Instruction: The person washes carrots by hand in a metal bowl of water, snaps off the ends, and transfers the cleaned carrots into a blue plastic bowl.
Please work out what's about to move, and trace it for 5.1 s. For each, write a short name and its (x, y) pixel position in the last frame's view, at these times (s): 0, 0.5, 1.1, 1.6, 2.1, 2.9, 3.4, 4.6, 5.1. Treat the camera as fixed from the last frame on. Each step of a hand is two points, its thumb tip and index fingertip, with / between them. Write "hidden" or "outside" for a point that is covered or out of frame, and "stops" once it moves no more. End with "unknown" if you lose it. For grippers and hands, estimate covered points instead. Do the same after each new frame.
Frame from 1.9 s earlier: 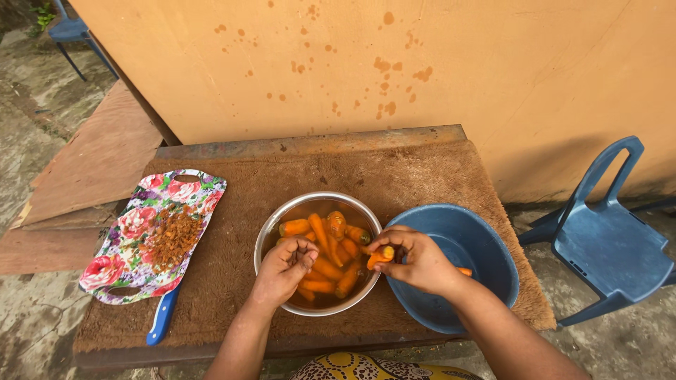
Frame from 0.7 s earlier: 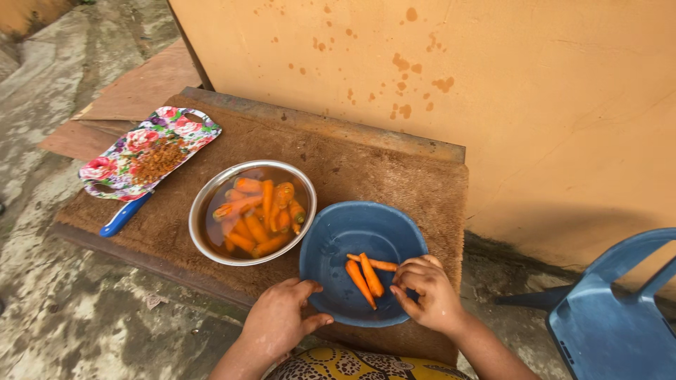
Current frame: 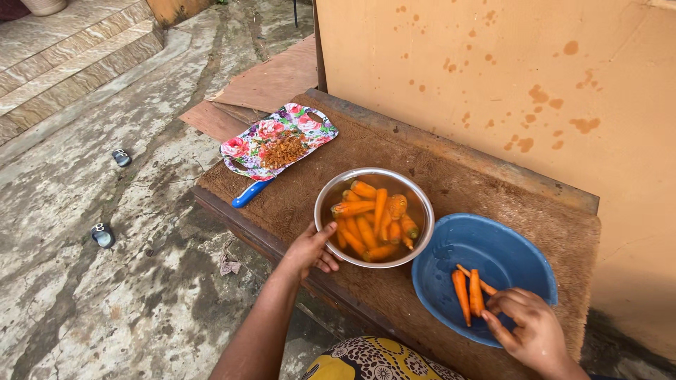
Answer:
long tapered carrot: hidden hidden hidden (375, 212) (361, 212) (359, 198) (361, 195) (365, 213) (373, 242)
left hand: (328, 226)/(308, 224) (317, 224)/(323, 214) (353, 206)/(352, 175) (355, 214)/(360, 195) (347, 194)/(352, 197) (354, 204)/(358, 204) (352, 193)/(359, 196) (349, 198)/(353, 191) (373, 240)/(375, 227)
right hand: (483, 314)/(495, 313) (461, 308)/(473, 309) (365, 200)/(356, 176) (379, 214)/(374, 201) (353, 226)/(353, 226) (340, 224)/(343, 219) (353, 239)/(353, 231) (366, 218)/(364, 211) (364, 257)/(369, 239)

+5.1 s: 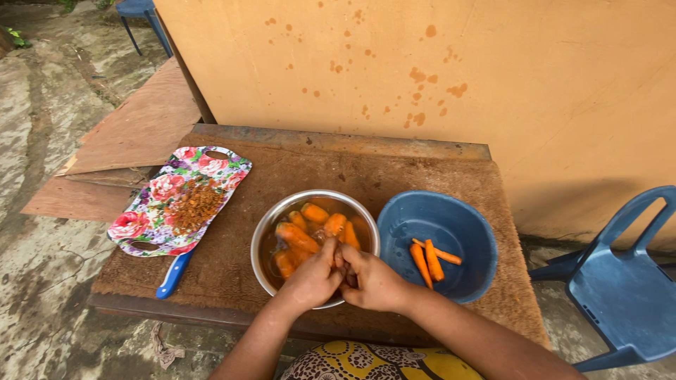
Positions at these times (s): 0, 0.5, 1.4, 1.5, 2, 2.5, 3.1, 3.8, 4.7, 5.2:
long tapered carrot: (340, 264) (431, 258) (412, 269) stops
thick carrot: hidden hidden hidden (304, 238) (316, 244) (317, 248) (319, 257) (332, 265) (321, 247) (324, 255)
left hand: (346, 268)/(341, 253) (322, 249)/(320, 236) (351, 250)/(350, 239) (312, 254)/(315, 233) (304, 264)/(300, 239) (317, 251)/(306, 222) (320, 248)/(307, 235) (333, 285)/(322, 260) (324, 255)/(316, 242) (336, 269)/(321, 246)
right hand: (343, 288)/(341, 269) (416, 260)/(415, 251) (445, 270)/(444, 260) (438, 275)/(441, 268) (357, 260)/(352, 246) (327, 261)/(308, 239) (338, 283)/(311, 242) (341, 277)/(330, 258) (324, 271)/(324, 252) (319, 278)/(323, 260)

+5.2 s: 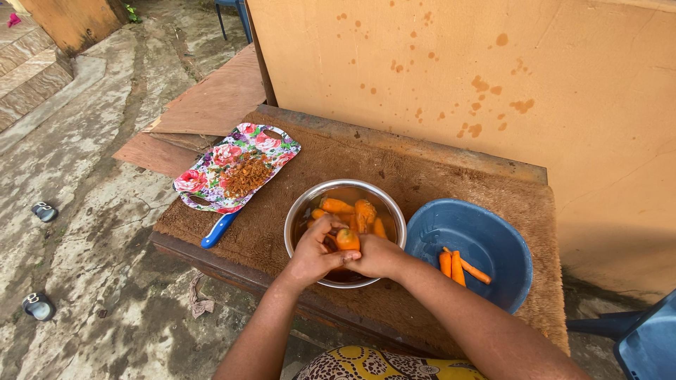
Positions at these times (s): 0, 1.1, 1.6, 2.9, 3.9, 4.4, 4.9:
thick carrot: (348, 241) (346, 225) (334, 223) hidden (440, 253) stops
left hand: (355, 254)/(346, 230) (343, 225)/(346, 212) (331, 214)/(326, 199) (343, 231)/(330, 210) (341, 234)/(330, 218) (339, 231)/(335, 224) (354, 251)/(347, 242)
right hand: (338, 261)/(346, 247) (337, 229)/(337, 227) (343, 236)/(334, 212) (410, 257)/(407, 251) (469, 287)/(465, 274) (374, 276)/(372, 267) (366, 211)/(363, 204)

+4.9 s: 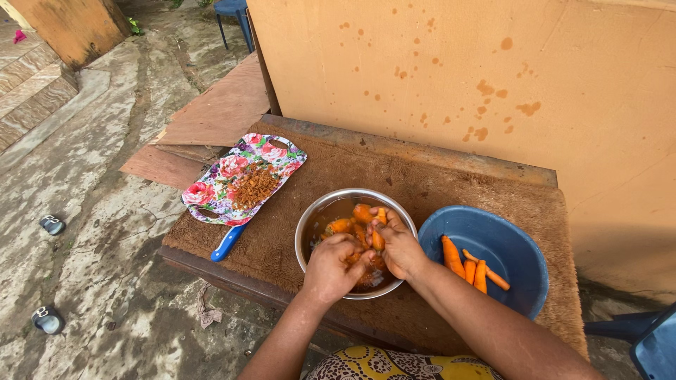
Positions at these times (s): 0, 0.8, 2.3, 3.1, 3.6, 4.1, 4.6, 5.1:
short carrot: (378, 229) (365, 242) (371, 224) (363, 226) (367, 229) (370, 232) (378, 219) (380, 222)
left hand: (369, 261)/(361, 252) (348, 242)/(350, 238) (347, 244)/(349, 243) stops
right hand: (379, 219)/(375, 212) (361, 233)/(359, 233) (367, 224)/(356, 211) (366, 240)/(356, 214) (366, 252)/(369, 236) (352, 235)/(363, 237) (369, 223)/(370, 228) (375, 234)/(376, 231)

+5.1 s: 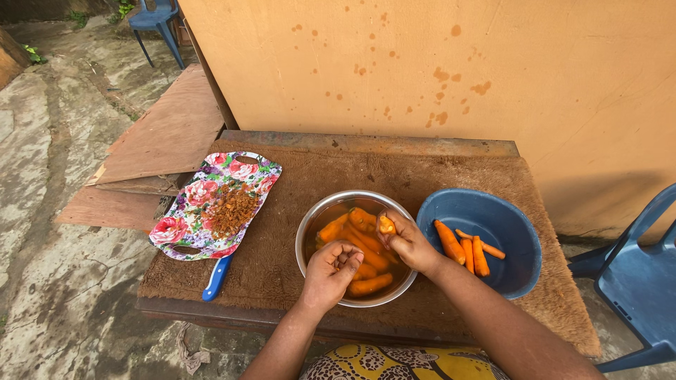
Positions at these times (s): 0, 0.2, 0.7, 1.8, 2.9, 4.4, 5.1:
short carrot: (387, 225) (388, 225) hidden hidden (475, 273) hidden (467, 273)
left hand: (361, 259)/(359, 259) (362, 258)/(360, 258) (360, 257)/(358, 255) (371, 249)/(356, 234) (351, 235)/(337, 223) (348, 244)/(349, 242) (347, 247)/(347, 244)
right hand: (384, 239)/(384, 235) (378, 234)/(382, 233) (368, 272)/(356, 239) (427, 273)/(414, 245) (491, 289)/(488, 278) (359, 240)/(354, 237) (363, 259)/(358, 234)

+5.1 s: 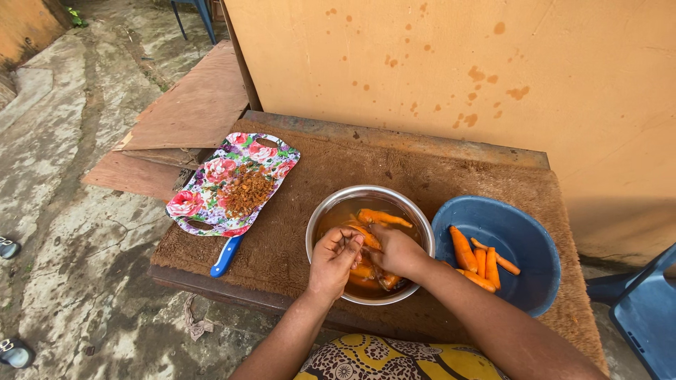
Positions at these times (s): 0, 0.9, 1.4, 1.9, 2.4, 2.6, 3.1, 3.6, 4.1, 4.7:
plump pointed carrot: (367, 239) (364, 237) (369, 238) (358, 228) (362, 226) (368, 228) (468, 258) (484, 235) stops
crooked carrot: hidden hidden hidden hidden hidden hidden hidden hidden (403, 240) (389, 239)
left hand: (359, 241)/(360, 239) (353, 229)/(354, 214) (361, 226)/(363, 227) (364, 232)/(366, 222) (376, 244)/(365, 217) (390, 247)/(381, 223) (491, 277)/(481, 245) (369, 228)/(385, 204) (413, 264)/(391, 239) (407, 271)/(375, 243)
right hand: (374, 255)/(372, 229) (363, 266)/(359, 226) (369, 271)/(363, 233) (369, 261)/(377, 244) (404, 275)/(392, 245) (454, 257)/(450, 231) (511, 273)/(507, 251) (483, 303)/(476, 282) (414, 259)/(404, 232) (397, 222)/(375, 229)

